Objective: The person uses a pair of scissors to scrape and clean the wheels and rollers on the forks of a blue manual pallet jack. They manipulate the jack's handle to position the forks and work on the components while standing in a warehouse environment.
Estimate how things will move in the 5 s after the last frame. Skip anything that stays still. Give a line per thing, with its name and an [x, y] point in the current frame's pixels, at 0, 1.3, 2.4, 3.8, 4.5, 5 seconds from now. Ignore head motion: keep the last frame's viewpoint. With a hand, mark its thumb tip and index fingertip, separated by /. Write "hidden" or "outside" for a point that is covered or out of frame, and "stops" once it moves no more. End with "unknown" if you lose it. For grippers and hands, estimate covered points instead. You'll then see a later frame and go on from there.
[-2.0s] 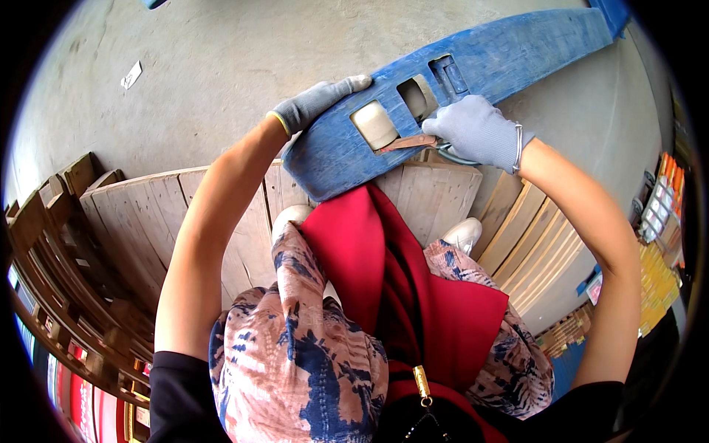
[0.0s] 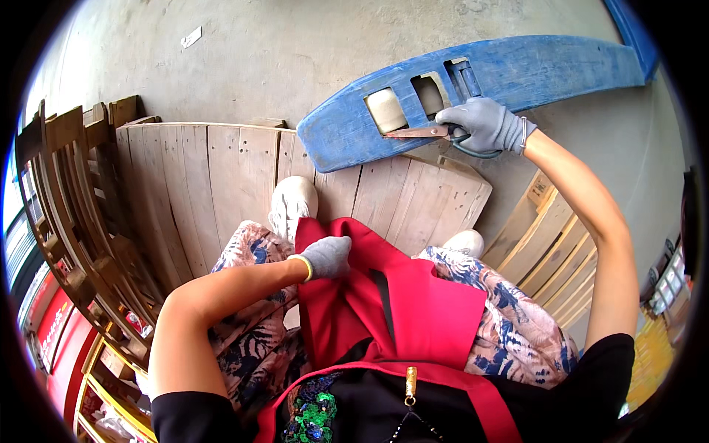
rusty scissors with dark green handles: [441, 132] [470, 156] [467, 178] [472, 190] [472, 183] [471, 182]
left hand: [347, 268]/[347, 247] [396, 135]/[396, 122] [403, 129]/[402, 125] [389, 130]/[398, 124] [386, 107]/[387, 109] [397, 135]/[390, 121]
right hand: [455, 134]/[444, 121] [468, 164]/[471, 144] [477, 182]/[461, 190] [472, 197]/[474, 206] [466, 193]/[467, 195] [467, 191]/[467, 195]

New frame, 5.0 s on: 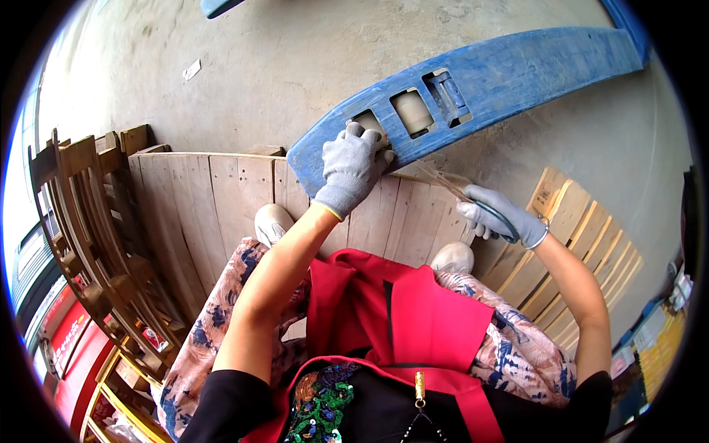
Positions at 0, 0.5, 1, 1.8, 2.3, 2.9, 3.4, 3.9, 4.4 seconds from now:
rusty scissors with dark green handles: [465, 197] [465, 189] [446, 184] [431, 142] [432, 146] [421, 136] [441, 149] [423, 146] [444, 145]
left hand: [388, 155]/[379, 142] [380, 142]/[378, 142] [382, 139]/[386, 135] [299, 121]/[307, 110] [298, 132]/[304, 122] [319, 137]/[327, 127] [338, 142]/[343, 133] [342, 146]/[345, 138] [356, 133]/[349, 108]
right hand: [461, 206]/[463, 210] [459, 197]/[464, 205] [445, 171]/[449, 206] [402, 142]/[455, 160] [424, 178]/[446, 146] [432, 166]/[428, 131] [430, 177]/[452, 146] [422, 176]/[437, 142] [442, 171]/[457, 148]

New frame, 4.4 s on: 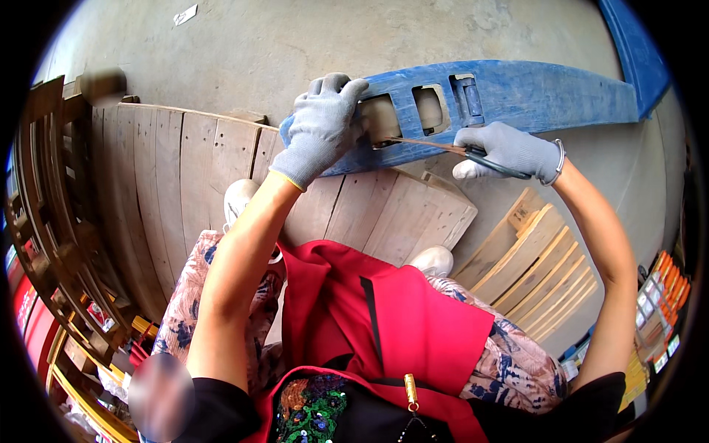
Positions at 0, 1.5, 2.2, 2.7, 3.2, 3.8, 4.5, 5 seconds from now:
rusty scissors with dark green handles: [460, 151] [458, 165] [464, 175] [432, 149] [443, 140] [449, 147] [453, 158] [435, 140]
left hand: [365, 116]/[364, 87] [377, 61]/[367, 83] [380, 64]/[378, 92] [379, 67]/[374, 89] [379, 65]/[374, 89] [383, 98]/[375, 85] [390, 106]/[374, 89] [390, 106]/[373, 91]
right hand: [457, 178]/[468, 156] [451, 197]/[469, 169] [457, 208]/[486, 177] [426, 178]/[451, 150] [449, 152]/[456, 134] [463, 155]/[445, 132] [461, 172]/[467, 153] [452, 141]/[446, 135]

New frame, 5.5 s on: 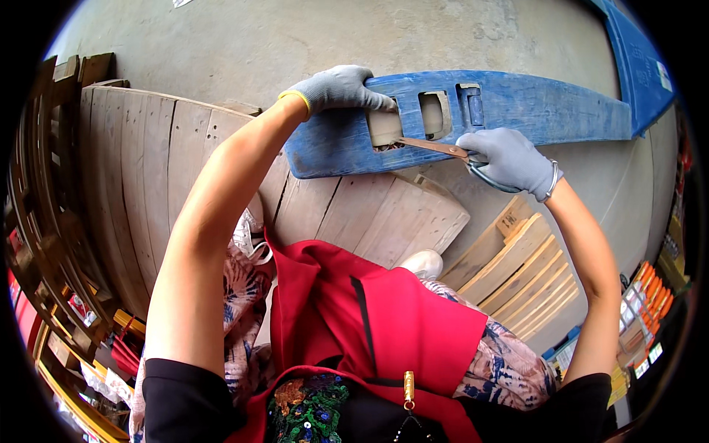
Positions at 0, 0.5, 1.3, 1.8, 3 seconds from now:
rusty scissors with dark green handles: [459, 153] [437, 162] [449, 150] [459, 168] [481, 174]
left hand: [393, 107]/[372, 90] [397, 68]/[380, 84] [400, 71]/[385, 86] [396, 104]/[380, 88] [384, 106]/[380, 91]
right hand: [470, 160]/[463, 150] [454, 164]/[435, 149] [460, 156]/[448, 148] [472, 172]/[472, 166] [482, 188]/[483, 174]

